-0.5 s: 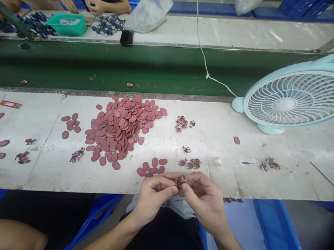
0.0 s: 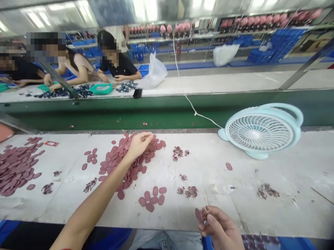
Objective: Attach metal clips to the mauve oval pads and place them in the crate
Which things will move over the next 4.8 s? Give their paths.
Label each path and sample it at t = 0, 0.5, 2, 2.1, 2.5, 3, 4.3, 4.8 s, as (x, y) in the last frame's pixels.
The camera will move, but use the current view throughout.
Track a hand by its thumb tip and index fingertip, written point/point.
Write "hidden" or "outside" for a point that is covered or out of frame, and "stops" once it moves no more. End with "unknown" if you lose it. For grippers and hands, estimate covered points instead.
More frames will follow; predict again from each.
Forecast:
clear plastic glue bottle: (221, 189) (221, 189) (221, 189) (221, 189) (221, 189) (219, 195) (201, 213) (201, 215)
mauve oval pad: (198, 215) outside outside (279, 244) hidden hidden hidden hidden
small metal clip: (205, 214) outside outside (280, 240) hidden hidden hidden hidden
small metal clip: (145, 124) (159, 124) hidden hidden hidden hidden hidden hidden
mauve oval pad: (162, 190) (162, 190) (162, 190) (163, 191) (164, 193) (167, 197) (174, 207) (174, 207)
left hand: (154, 138)/(154, 135) (163, 126)/(161, 123) (166, 198)/(170, 191) (168, 198)/(173, 190) (164, 189)/(169, 188) (164, 192)/(168, 190) (172, 204)/(177, 194) (170, 203)/(176, 196)
right hand: (207, 213)/(204, 211) outside (287, 248)/outside unknown

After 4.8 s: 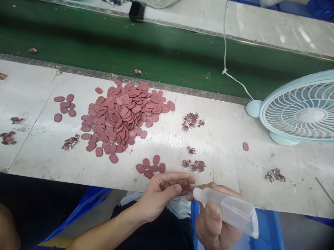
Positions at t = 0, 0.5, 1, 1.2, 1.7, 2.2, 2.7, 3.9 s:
clear plastic glue bottle: (229, 210) (235, 210) (240, 216) (238, 213) (242, 171) (243, 167) stops
mauve oval pad: (184, 187) (185, 188) (186, 188) (186, 188) (178, 179) (172, 182) (161, 173) (187, 187)
small metal clip: (138, 72) (138, 72) (138, 72) (138, 72) (138, 72) (138, 72) (187, 106) (194, 186)
left hand: (182, 185)/(189, 175) (184, 187)/(190, 176) (183, 187)/(190, 177) (183, 187)/(191, 178) (175, 177)/(183, 170) (169, 179)/(177, 174) (158, 171)/(165, 163) (185, 187)/(184, 195)
right hand: (202, 197)/(216, 186) (217, 200)/(223, 188) (222, 206)/(225, 192) (219, 205)/(223, 190) (257, 174)/(245, 164) (197, 80)/(198, 82) (186, 106)/(187, 105) (192, 187)/(190, 186)

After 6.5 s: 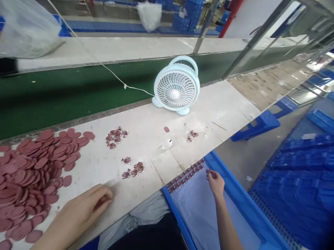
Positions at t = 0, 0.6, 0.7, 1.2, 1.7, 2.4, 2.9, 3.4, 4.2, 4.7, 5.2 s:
clear plastic glue bottle: (166, 145) (166, 145) (166, 145) (166, 145) (165, 152) (155, 184) (155, 185) (156, 189) (159, 152) (160, 149) (160, 149)
mauve oval pad: (208, 174) (204, 166) (204, 166) hidden hidden hidden hidden hidden hidden hidden hidden
small metal clip: (208, 172) (204, 164) (204, 164) hidden hidden hidden hidden hidden hidden hidden hidden
mauve oval pad: hidden (114, 209) (114, 208) (115, 205) (119, 195) (114, 199) (115, 199) (114, 201) (91, 206) (79, 214) (78, 206)
left hand: (108, 200)/(107, 202) (114, 211)/(116, 204) unknown
right hand: (208, 170)/(208, 170) (202, 165)/(205, 163) (202, 164)/(205, 163) (208, 161)/(199, 162) (165, 148)/(155, 148) (129, 191)/(131, 179) (126, 193)/(128, 180) (123, 197)/(126, 183) (153, 148)/(150, 149) (33, 118)/(39, 112) (70, 190)/(77, 184)

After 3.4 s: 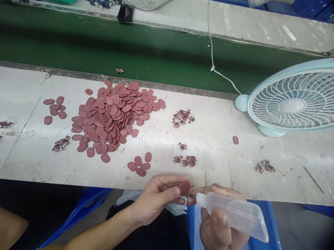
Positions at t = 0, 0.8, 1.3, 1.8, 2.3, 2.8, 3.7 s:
clear plastic glue bottle: (235, 213) (229, 164) (232, 160) stops
mauve oval pad: (183, 188) (162, 176) (150, 175) (151, 168) (167, 184) (170, 183) (172, 184)
small metal clip: (120, 70) (120, 70) (133, 104) (153, 154) (167, 181) (170, 180) (173, 182)
left hand: (182, 189)/(187, 178) (159, 176)/(167, 167) (144, 175)/(152, 166) (149, 167)/(153, 159) (166, 189)/(165, 187) (168, 188)/(168, 189) (169, 190)/(169, 190)
right hand: (217, 205)/(218, 189) (254, 166)/(241, 162) (140, 68)/(144, 64) (162, 155)/(162, 151) (172, 183)/(170, 182) (174, 186)/(172, 182) (176, 187)/(175, 181)

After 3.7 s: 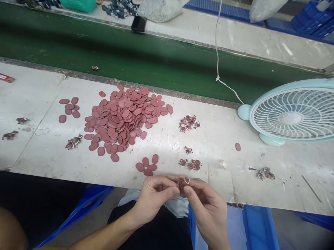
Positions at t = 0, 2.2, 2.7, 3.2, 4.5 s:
clear plastic glue bottle: (233, 165) (233, 165) (233, 165) (233, 165) (219, 182)
small metal clip: (94, 68) (94, 68) (148, 85) (186, 97) hidden
mauve oval pad: hidden (168, 188) (162, 186) (156, 182) (176, 182)
left hand: (179, 190)/(180, 190) (164, 189)/(166, 186) unknown
right hand: (185, 187)/(184, 182) (217, 197)/(208, 198) (142, 79)/(145, 72) (178, 101)/(180, 100) (233, 178)/(210, 172)

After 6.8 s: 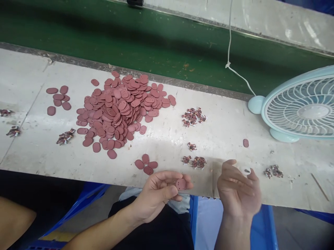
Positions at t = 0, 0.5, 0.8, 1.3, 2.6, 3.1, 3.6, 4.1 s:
mauve oval pad: (181, 184) (168, 177) (165, 176) (177, 184) (199, 196) (231, 218) (196, 202) (202, 203)
small metal clip: (192, 146) (191, 147) (196, 149) (182, 180) (203, 192) (231, 215) (197, 200) (202, 201)
mauve oval pad: hidden hidden hidden hidden hidden (148, 159) (157, 171) (158, 172)
left hand: (179, 189)/(181, 177) (165, 179)/(168, 170) (163, 179)/(165, 170) (174, 188)/(175, 176) (165, 184)/(171, 179) (153, 164)/(151, 156) (161, 169)/(155, 163) (159, 168)/(157, 162)
right hand: (251, 172)/(237, 161) (193, 154)/(194, 149) (194, 152)/(190, 149) (181, 189)/(178, 177) (207, 200)/(206, 190) (230, 220)/(229, 216) (197, 202)/(198, 200) (207, 204)/(206, 205)

